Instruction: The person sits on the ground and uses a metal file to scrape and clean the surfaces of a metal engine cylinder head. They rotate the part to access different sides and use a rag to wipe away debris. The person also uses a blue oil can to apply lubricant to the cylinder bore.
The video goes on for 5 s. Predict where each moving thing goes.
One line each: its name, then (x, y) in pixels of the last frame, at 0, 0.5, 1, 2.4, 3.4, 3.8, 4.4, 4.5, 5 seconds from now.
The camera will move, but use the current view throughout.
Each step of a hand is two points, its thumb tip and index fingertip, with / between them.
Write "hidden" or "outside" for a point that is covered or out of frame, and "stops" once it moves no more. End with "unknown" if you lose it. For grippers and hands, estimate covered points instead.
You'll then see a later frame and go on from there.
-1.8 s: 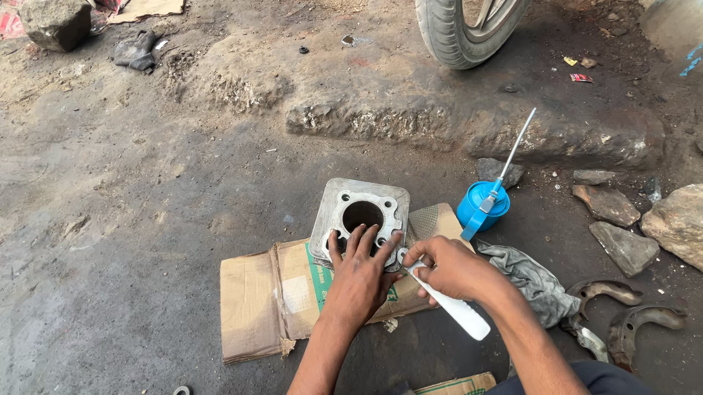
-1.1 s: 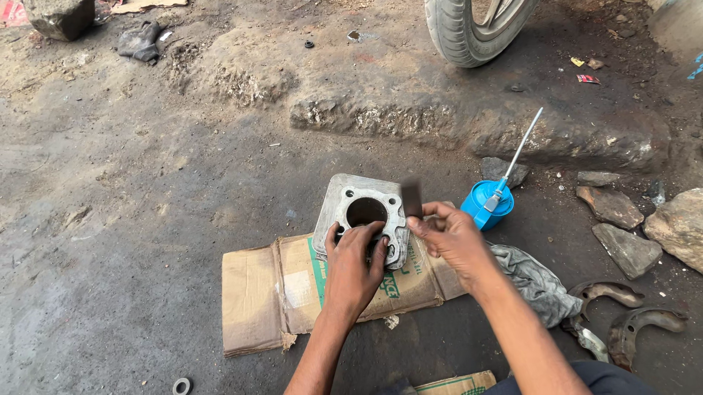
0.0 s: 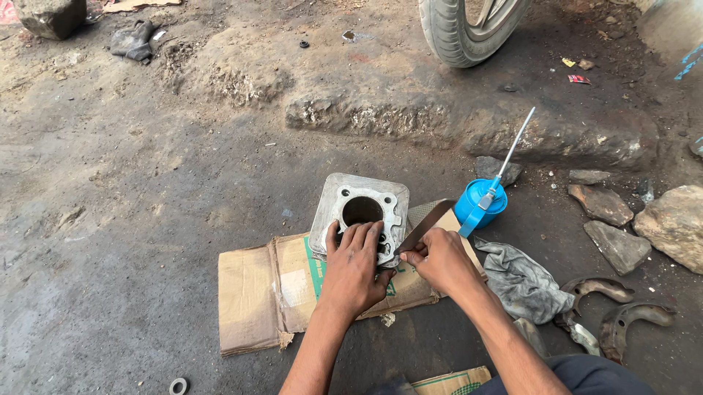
flat metal file blade: (424, 227) (424, 200) (415, 208) (431, 201) (439, 194) (437, 194) (454, 209) (455, 217) (458, 200)
left hand: (391, 276)/(376, 221) (390, 275)/(392, 221) (391, 275)/(379, 220) (394, 269)/(368, 216) (400, 266)/(372, 219) (391, 270)/(366, 217) (386, 271)/(362, 210) (386, 267)/(360, 210) (390, 262)/(332, 210)
right hand: (404, 256)/(411, 252) (399, 238)/(408, 237) (403, 245)/(415, 236) (402, 240)/(410, 237) (403, 219)/(412, 232) (413, 231)/(420, 233) (420, 238)/(426, 248) (421, 242)/(428, 247) (422, 227)/(423, 223)

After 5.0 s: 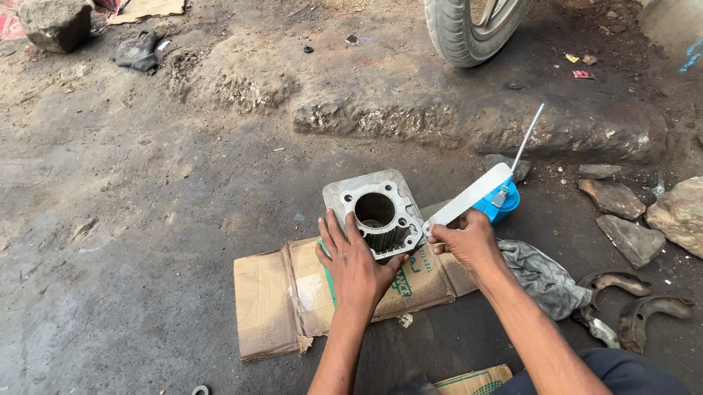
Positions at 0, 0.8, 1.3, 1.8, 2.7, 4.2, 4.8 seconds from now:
flat metal file blade: (467, 199) (468, 214) (460, 228) (469, 195) (439, 215) (441, 200) (452, 189)
left hand: (403, 261)/(344, 212) (392, 257)/(347, 214) (394, 262)/(346, 215) (394, 261)/(346, 215) (382, 269)/(349, 216) (375, 270)/(347, 218) (381, 267)/(348, 213)
right hand: (432, 226)/(434, 222) (431, 235)/(429, 233) (426, 251)/(422, 245) (441, 218)/(444, 219) (431, 226)/(436, 222) (424, 233)/(431, 233) (426, 227)/(428, 220)

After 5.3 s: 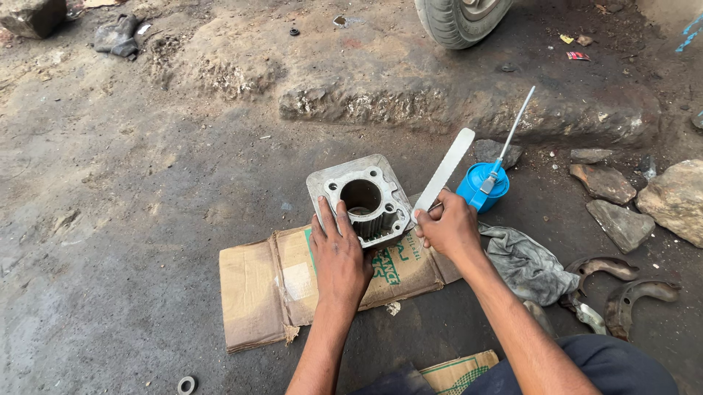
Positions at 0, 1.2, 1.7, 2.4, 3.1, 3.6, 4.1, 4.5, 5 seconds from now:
finned metal engine cylinder: (359, 202) (356, 220) (353, 206) (354, 208) (358, 218) (358, 223) stops
flat metal file blade: (443, 176) (452, 171) (450, 160) (429, 172) (407, 192) (407, 203) (395, 210) (408, 208) (364, 214)
left hand: (367, 256)/(336, 202) (366, 274)/(343, 222) (350, 248)/(322, 190) (388, 246)/(343, 213) (383, 255)/(345, 209) (346, 232)/(343, 202) (319, 202)/(339, 201) (328, 203)/(347, 209) (329, 203)/(340, 202)
right hand: (418, 213)/(424, 213) (425, 200)/(424, 201) (414, 198)/(424, 191) (401, 199)/(402, 193) (391, 207)/(389, 209) (386, 216)/(386, 220) (373, 231)/(372, 233) (381, 225)/(382, 226) (380, 233)/(381, 223)

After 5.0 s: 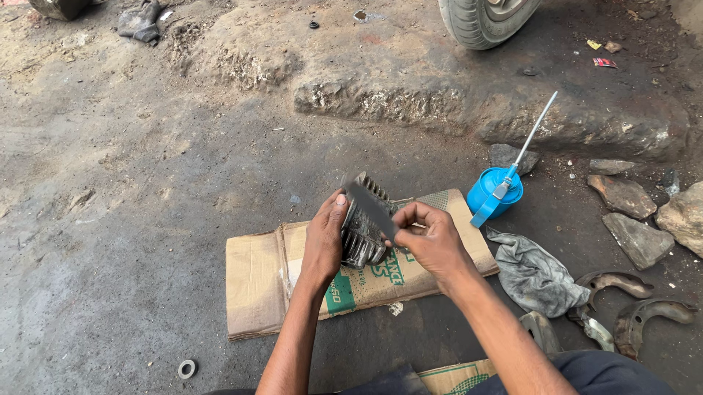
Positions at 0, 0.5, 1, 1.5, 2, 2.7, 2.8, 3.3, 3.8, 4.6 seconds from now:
flat metal file blade: (373, 212) (387, 242) (401, 254) (394, 258) (401, 259) (406, 262) (411, 266) (405, 262) (406, 259) (412, 262)
right hand: (389, 232)/(391, 223) (404, 261)/(404, 241) (393, 255)/(380, 228) (377, 259)/(370, 239) (385, 259)/(373, 242) (381, 260)/(376, 244) (379, 260)/(374, 243) (374, 260)/(374, 243) stops

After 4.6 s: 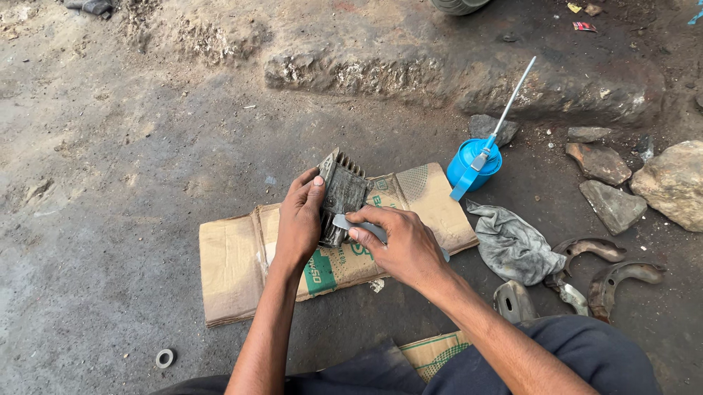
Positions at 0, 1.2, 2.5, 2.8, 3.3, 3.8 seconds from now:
left hand: (317, 181)/(329, 181) (310, 176)/(325, 177) (317, 174)/(329, 178) (305, 174)/(321, 173) stops

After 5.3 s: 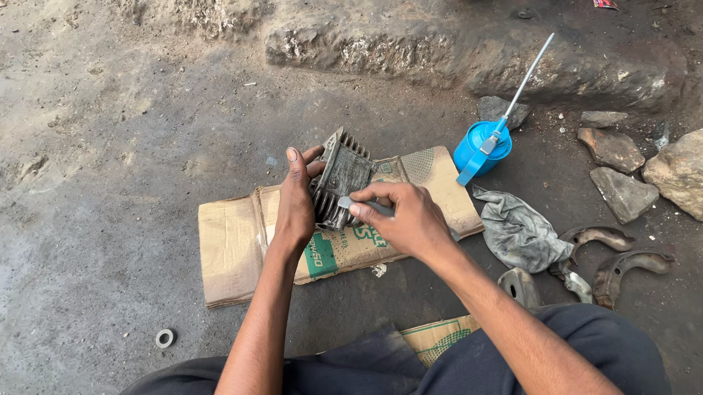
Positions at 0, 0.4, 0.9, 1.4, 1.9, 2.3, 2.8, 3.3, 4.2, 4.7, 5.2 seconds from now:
flat metal file blade: (398, 217) (397, 221) (396, 221) (396, 220) (394, 217) (392, 218) (405, 215) (423, 208) (399, 208) (395, 201) (386, 197)
left hand: (289, 155)/(319, 150) (301, 155)/(320, 149) (303, 154)/(320, 150) (305, 154)/(321, 151) (293, 158)/(322, 150) (288, 155)/(322, 150) (301, 155)/(322, 151) (300, 154)/(320, 150) (310, 154)/(325, 157) (309, 153)/(327, 160) (300, 149)/(318, 148)
right hand: (351, 211)/(355, 199) (349, 214)/(354, 203) (350, 217)/(355, 208) (351, 214)/(355, 205) (345, 211)/(351, 201) (347, 209)/(352, 199) (359, 214)/(365, 200) (371, 204)/(379, 194) (372, 223)/(357, 204) (369, 212)/(350, 204) (363, 211)/(340, 197)

